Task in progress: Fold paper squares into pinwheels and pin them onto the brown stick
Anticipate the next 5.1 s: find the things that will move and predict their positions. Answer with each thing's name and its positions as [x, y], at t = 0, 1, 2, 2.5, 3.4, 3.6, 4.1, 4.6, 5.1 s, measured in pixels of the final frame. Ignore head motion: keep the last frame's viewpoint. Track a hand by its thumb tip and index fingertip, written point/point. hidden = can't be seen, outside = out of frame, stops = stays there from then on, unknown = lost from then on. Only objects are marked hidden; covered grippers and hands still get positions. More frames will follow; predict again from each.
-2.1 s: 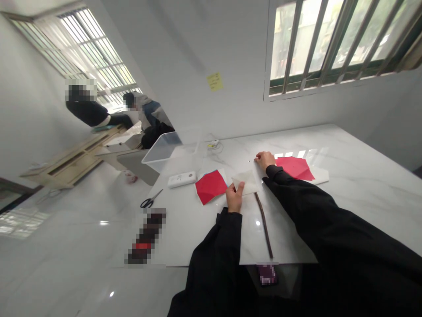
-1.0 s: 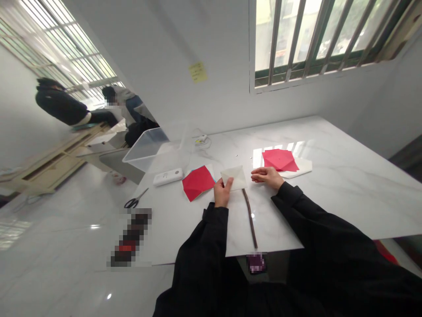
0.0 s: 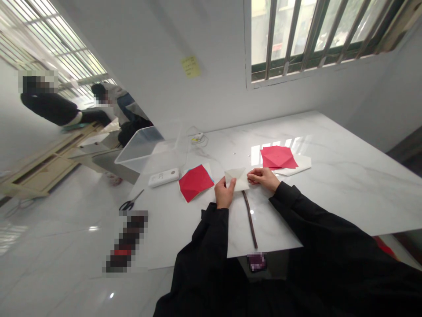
small metal pin: [247, 176] [249, 187] [247, 188] [246, 186] [249, 176] [250, 175] [252, 170] [242, 179] [241, 180]
right hand: [246, 176]/[248, 177] [252, 185]/[251, 184] [248, 188]/[247, 187] [247, 188]/[246, 186] [248, 178]/[250, 178] [249, 176]/[251, 176] [253, 170]/[254, 168] [243, 181]/[244, 180] [242, 181]/[242, 182]

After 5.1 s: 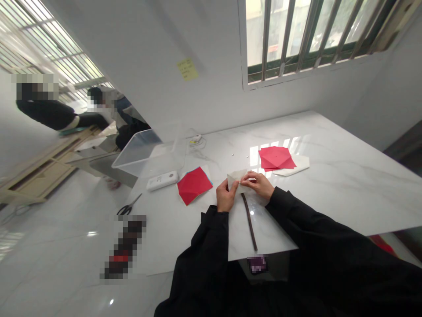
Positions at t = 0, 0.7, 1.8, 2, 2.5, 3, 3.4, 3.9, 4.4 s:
white folded paper pinwheel: [238, 180] [239, 180] [239, 178] [240, 179] [240, 179] [241, 179] [240, 180] [253, 166] [254, 170]
brown stick: [249, 216] [249, 216] [249, 216] [249, 216] [249, 216] [249, 216] [249, 216] [249, 216] [235, 174]
left hand: [239, 181]/[238, 178] [237, 179]/[239, 180] [240, 181]/[240, 180] [240, 181]/[240, 180] [240, 180]/[240, 181] [240, 181]/[240, 180] [241, 181]/[239, 177] [233, 182]/[232, 179] [238, 177]/[233, 166]
right hand: [241, 183]/[241, 184] [241, 182]/[241, 182] [240, 181]/[242, 179] [241, 182]/[244, 166] [241, 181]/[243, 171] [241, 181]/[244, 174] [241, 183]/[242, 176] [254, 167]/[253, 165] [255, 171]/[251, 171]

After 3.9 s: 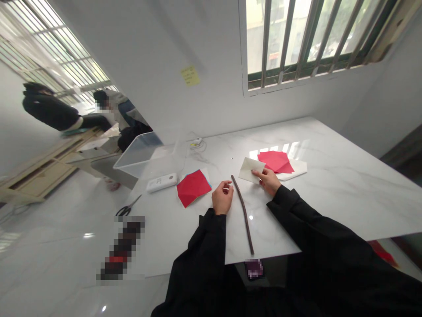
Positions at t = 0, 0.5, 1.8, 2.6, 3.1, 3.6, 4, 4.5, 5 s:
white folded paper pinwheel: [251, 170] [253, 174] [248, 177] [243, 180] [242, 182] [242, 181] [243, 180] [244, 173] [240, 169]
brown stick: [245, 212] [233, 177] [231, 208] [239, 229] [247, 233] [247, 227] [245, 227] [237, 221] [237, 219]
left hand: [231, 186]/[231, 183] [237, 181]/[232, 170] [245, 183]/[246, 175] [243, 195]/[244, 187] [246, 198]/[242, 183] [245, 197]/[241, 184] [244, 197]/[241, 184] [242, 193]/[240, 185] [239, 190]/[235, 183]
right hand: [252, 171]/[251, 169] [253, 175]/[250, 174] [248, 176]/[244, 173] [245, 179]/[243, 177] [244, 183]/[243, 182] [243, 182]/[239, 181] [244, 179]/[241, 178] [257, 165]/[256, 160] [257, 165]/[253, 168]

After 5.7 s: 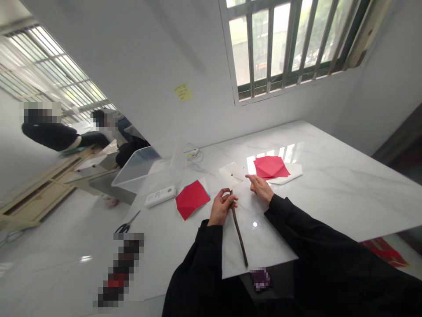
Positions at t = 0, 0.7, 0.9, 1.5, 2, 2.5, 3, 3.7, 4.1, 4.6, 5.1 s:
white folded paper pinwheel: [231, 175] [230, 176] [231, 175] [231, 175] [234, 177] [234, 177] [233, 177] [240, 179] [240, 179] [231, 173] [230, 175]
brown stick: [237, 225] [237, 225] [238, 224] [238, 224] [236, 227] [236, 227] [236, 226] [233, 228] [228, 227] [230, 226] [233, 226]
small metal pin: [231, 175] [230, 176] [231, 175] [231, 175] [234, 177] [234, 177] [233, 177] [240, 179] [240, 178] [230, 173] [230, 175]
right hand: [250, 175]/[245, 180] [248, 175]/[244, 182] [246, 177]/[253, 195] [248, 176]/[248, 172] [248, 176]/[254, 193] [249, 176]/[247, 178] [248, 175]/[252, 193] [250, 174]/[250, 167] [252, 175]/[258, 190] [250, 177]/[251, 188] [244, 182]/[256, 196]

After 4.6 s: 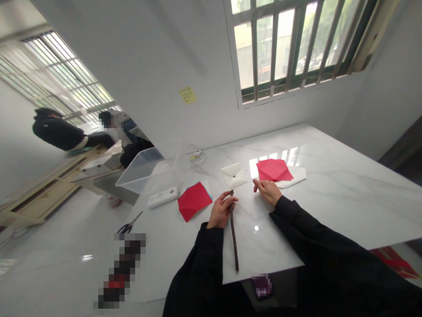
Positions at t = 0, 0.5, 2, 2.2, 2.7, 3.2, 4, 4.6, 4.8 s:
white folded paper pinwheel: [234, 175] [233, 177] [219, 183] [218, 184] [218, 188] [219, 190] [225, 191] stops
brown stick: [233, 229] [235, 229] [252, 218] [252, 218] [253, 222] [254, 226] [258, 230] [256, 232] [252, 236]
small metal pin: [233, 175] [233, 177] [219, 183] [218, 184] [218, 188] [219, 190] [225, 191] stops
left hand: [234, 197]/[232, 193] [236, 197]/[232, 193] [217, 191]/[215, 191] [217, 191]/[216, 187] [217, 190]/[215, 185] [218, 190]/[216, 185] [222, 190]/[222, 184] stops
right hand: [253, 179]/[254, 190] [247, 185]/[259, 199] [249, 219]/[252, 224] [250, 220]/[254, 225] [252, 224]/[256, 228] [248, 220]/[243, 220] [233, 191]/[233, 190] [233, 195]/[234, 193] [233, 195]/[234, 194]

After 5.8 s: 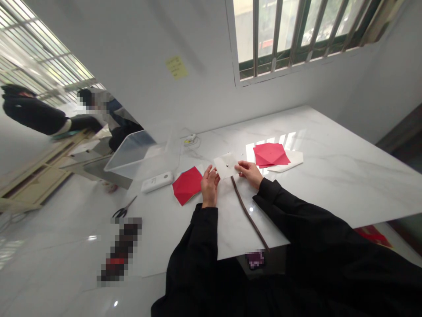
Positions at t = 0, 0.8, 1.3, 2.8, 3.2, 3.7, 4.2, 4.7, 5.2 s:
white folded paper pinwheel: [226, 166] [225, 173] [223, 176] [227, 177] [228, 176] [222, 175] [223, 174] [224, 173] [224, 171]
small metal pin: [227, 166] [225, 173] [225, 176] [229, 178] [236, 167] [241, 168] [237, 164] hidden hidden
left hand: [215, 170]/[213, 165] [224, 176]/[221, 170] [226, 176]/[224, 170] [231, 178]/[228, 173] [227, 178]/[225, 172] [222, 176]/[219, 171] stops
right hand: [234, 166]/[235, 167] [232, 170]/[232, 168] [226, 179]/[224, 174] [231, 178]/[230, 177] [239, 167]/[237, 169] [246, 169]/[243, 169] [242, 169]/[240, 165] [238, 169]/[237, 165] [236, 165]/[235, 165]

